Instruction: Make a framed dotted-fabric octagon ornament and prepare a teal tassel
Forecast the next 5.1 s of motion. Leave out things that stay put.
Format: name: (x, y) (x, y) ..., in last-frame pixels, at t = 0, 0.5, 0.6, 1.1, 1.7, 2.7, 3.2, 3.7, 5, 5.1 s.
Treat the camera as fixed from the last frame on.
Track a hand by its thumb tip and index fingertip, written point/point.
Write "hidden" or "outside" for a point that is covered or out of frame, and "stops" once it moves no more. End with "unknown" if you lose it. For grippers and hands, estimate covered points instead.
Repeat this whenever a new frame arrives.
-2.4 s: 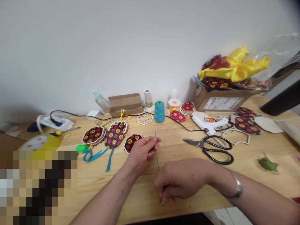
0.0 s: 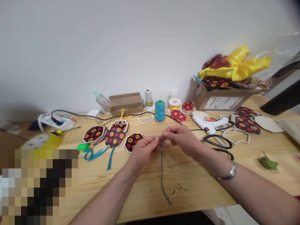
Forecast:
teal thread bundle: (162, 170) (158, 172) (158, 172) (156, 171) (154, 173) (156, 174) (154, 171) stops
black-handled scissors: (214, 144) (214, 144) (214, 144) (214, 144) (204, 146) (202, 139) (192, 147) (185, 150) (183, 149) (183, 149)
left hand: (161, 138)/(166, 140) (163, 138)/(166, 142) (163, 138)/(165, 141) (163, 140)/(165, 143) (166, 142)/(167, 145) (162, 138)/(163, 140) (159, 136)/(159, 138) (162, 139)/(163, 141) stops
right hand: (162, 134)/(164, 139) (162, 134)/(163, 140) (162, 134)/(163, 140) (161, 135)/(163, 140) (191, 136)/(192, 140) (187, 138)/(191, 134) (181, 154)/(193, 156) (176, 156)/(188, 157) stops

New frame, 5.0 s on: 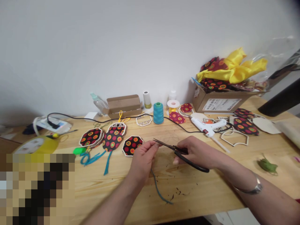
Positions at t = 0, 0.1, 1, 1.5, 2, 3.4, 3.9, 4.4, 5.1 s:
black-handled scissors: (181, 154) (181, 154) (186, 168) (213, 161) (217, 156) stops
left hand: (161, 144)/(163, 144) (161, 143)/(163, 143) (144, 133)/(154, 138) (137, 133)/(155, 136) (140, 133)/(154, 136) (157, 140)/(158, 140) (158, 140)/(159, 139) (160, 141)/(160, 141) (160, 142)/(160, 142)
right hand: (172, 160)/(184, 160) (173, 160)/(185, 160) (190, 170)/(194, 166) (218, 165)/(221, 167) (173, 148)/(174, 148) (160, 140)/(162, 145) (159, 144)/(158, 149) (159, 146)/(160, 151) (159, 147)/(161, 154)

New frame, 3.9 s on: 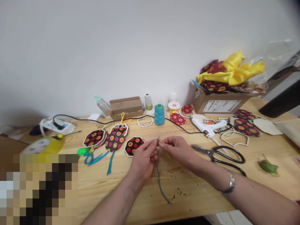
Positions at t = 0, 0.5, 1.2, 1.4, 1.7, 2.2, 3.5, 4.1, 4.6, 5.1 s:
teal thread bundle: (158, 171) (158, 172) (158, 173) (158, 172) (157, 172) (157, 173) (158, 156) (170, 143) (163, 145) (160, 165)
left hand: (159, 141)/(160, 140) (161, 142)/(162, 141) (162, 143)/(161, 142) (160, 142)/(159, 142) (161, 142)/(161, 143) (163, 144)/(163, 146) (165, 145)/(166, 148) (161, 144)/(165, 146) (165, 148)/(164, 155) (162, 144)/(164, 146)
right hand: (160, 145)/(160, 149) (160, 146)/(161, 152) (160, 148)/(162, 154) (161, 145)/(161, 146) (161, 142)/(161, 144) (164, 134)/(164, 141) (168, 131)/(165, 136) (179, 123)/(179, 129) (163, 167)/(163, 172) (165, 201)/(167, 208)

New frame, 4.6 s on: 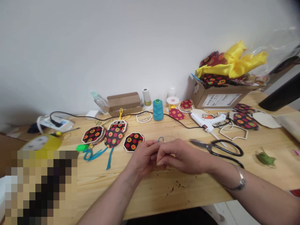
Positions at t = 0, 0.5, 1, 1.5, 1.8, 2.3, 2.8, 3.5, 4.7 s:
teal thread bundle: (161, 139) (159, 160) (159, 167) (158, 171) stops
left hand: (163, 143)/(162, 150) (160, 139)/(163, 141) (162, 140)/(163, 144) (160, 138)/(160, 143) (161, 140)/(162, 144) (162, 142)/(165, 147) (164, 142)/(164, 149) (164, 142)/(166, 145) (159, 138)/(161, 140)
right hand: (161, 161)/(161, 166) (163, 194)/(165, 200) (165, 214)/(165, 218) (165, 178)/(167, 184) (168, 140)/(157, 129) (165, 137)/(164, 141) (162, 143)/(161, 143) (163, 138)/(164, 141) (212, 153)/(211, 142)

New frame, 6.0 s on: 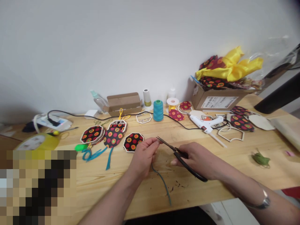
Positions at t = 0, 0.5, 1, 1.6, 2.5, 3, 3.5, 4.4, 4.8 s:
black-handled scissors: (181, 157) (181, 155) (193, 175) (212, 151) (216, 151) stops
left hand: (163, 140)/(164, 142) (163, 140)/(164, 142) (154, 134)/(158, 138) (144, 130)/(159, 137) (157, 136)/(158, 137) (156, 135)/(156, 139) (152, 139)/(155, 136) (157, 137)/(157, 138) (156, 137)/(157, 138)
right hand: (171, 160)/(184, 164) (172, 158)/(181, 162) (197, 180)/(202, 180) (202, 146)/(207, 149) (168, 135)/(167, 138) (164, 136)/(163, 140) (162, 142)/(160, 146) (175, 129)/(172, 132) (163, 149)/(160, 151)

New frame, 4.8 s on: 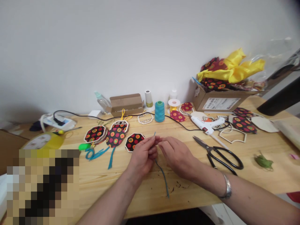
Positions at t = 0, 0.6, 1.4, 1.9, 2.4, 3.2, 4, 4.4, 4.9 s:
teal thread bundle: (160, 167) (160, 168) (159, 167) (159, 166) (159, 154) (170, 135) (160, 148) (159, 155) (161, 162)
left hand: (157, 137)/(159, 138) (156, 137)/(158, 137) (160, 138)/(163, 144) (164, 141)/(164, 150) (162, 141)/(164, 147) (163, 142)/(165, 143) (162, 140)/(163, 142) stops
right hand: (164, 149)/(161, 151) (163, 150)/(160, 153) (161, 139)/(159, 144) (163, 139)/(165, 142) (170, 129)/(172, 133) (179, 122)/(180, 125) (165, 167)/(164, 173) (166, 182)/(167, 191) (170, 199)/(170, 205)

